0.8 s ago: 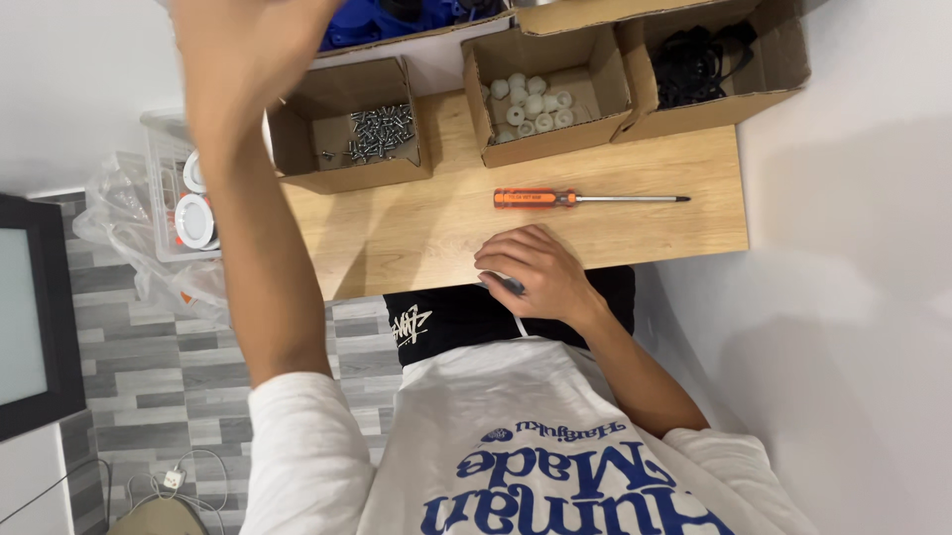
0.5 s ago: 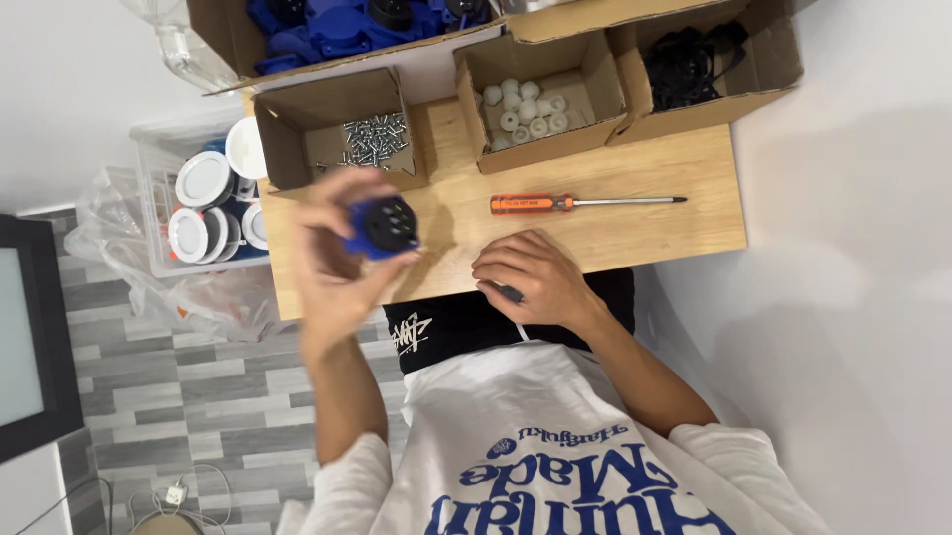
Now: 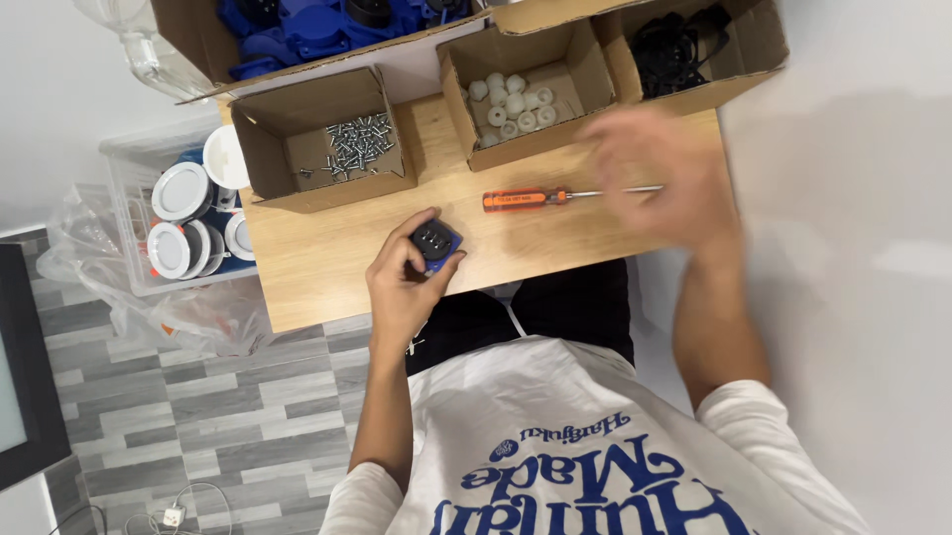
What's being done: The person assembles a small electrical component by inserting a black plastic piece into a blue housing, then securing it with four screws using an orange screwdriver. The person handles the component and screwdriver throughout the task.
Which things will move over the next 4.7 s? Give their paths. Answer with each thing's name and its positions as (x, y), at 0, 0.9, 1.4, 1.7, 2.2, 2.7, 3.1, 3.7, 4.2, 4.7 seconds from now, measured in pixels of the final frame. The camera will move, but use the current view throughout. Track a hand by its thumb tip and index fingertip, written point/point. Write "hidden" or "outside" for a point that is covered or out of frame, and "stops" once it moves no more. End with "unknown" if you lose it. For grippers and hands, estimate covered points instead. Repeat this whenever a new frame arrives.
blue housing with round black socket: (434, 242) (477, 233) (472, 234) stops
black square plastic frame: hidden hidden hidden hidden hidden (530, 199) (512, 231) (477, 242) (472, 234) (470, 234)
left hand: (461, 259)/(420, 280) (480, 268)/(473, 261) (491, 272)/(473, 264) (492, 274)/(471, 262) (492, 278)/(455, 241) (485, 270)/(442, 229) (495, 275)/(452, 217) (464, 266)/(473, 270) (459, 254)/(467, 253) (458, 253)/(467, 253)
right hand: (605, 171)/(593, 171) (680, 70)/(690, 69) (677, 64)/(705, 80) unknown

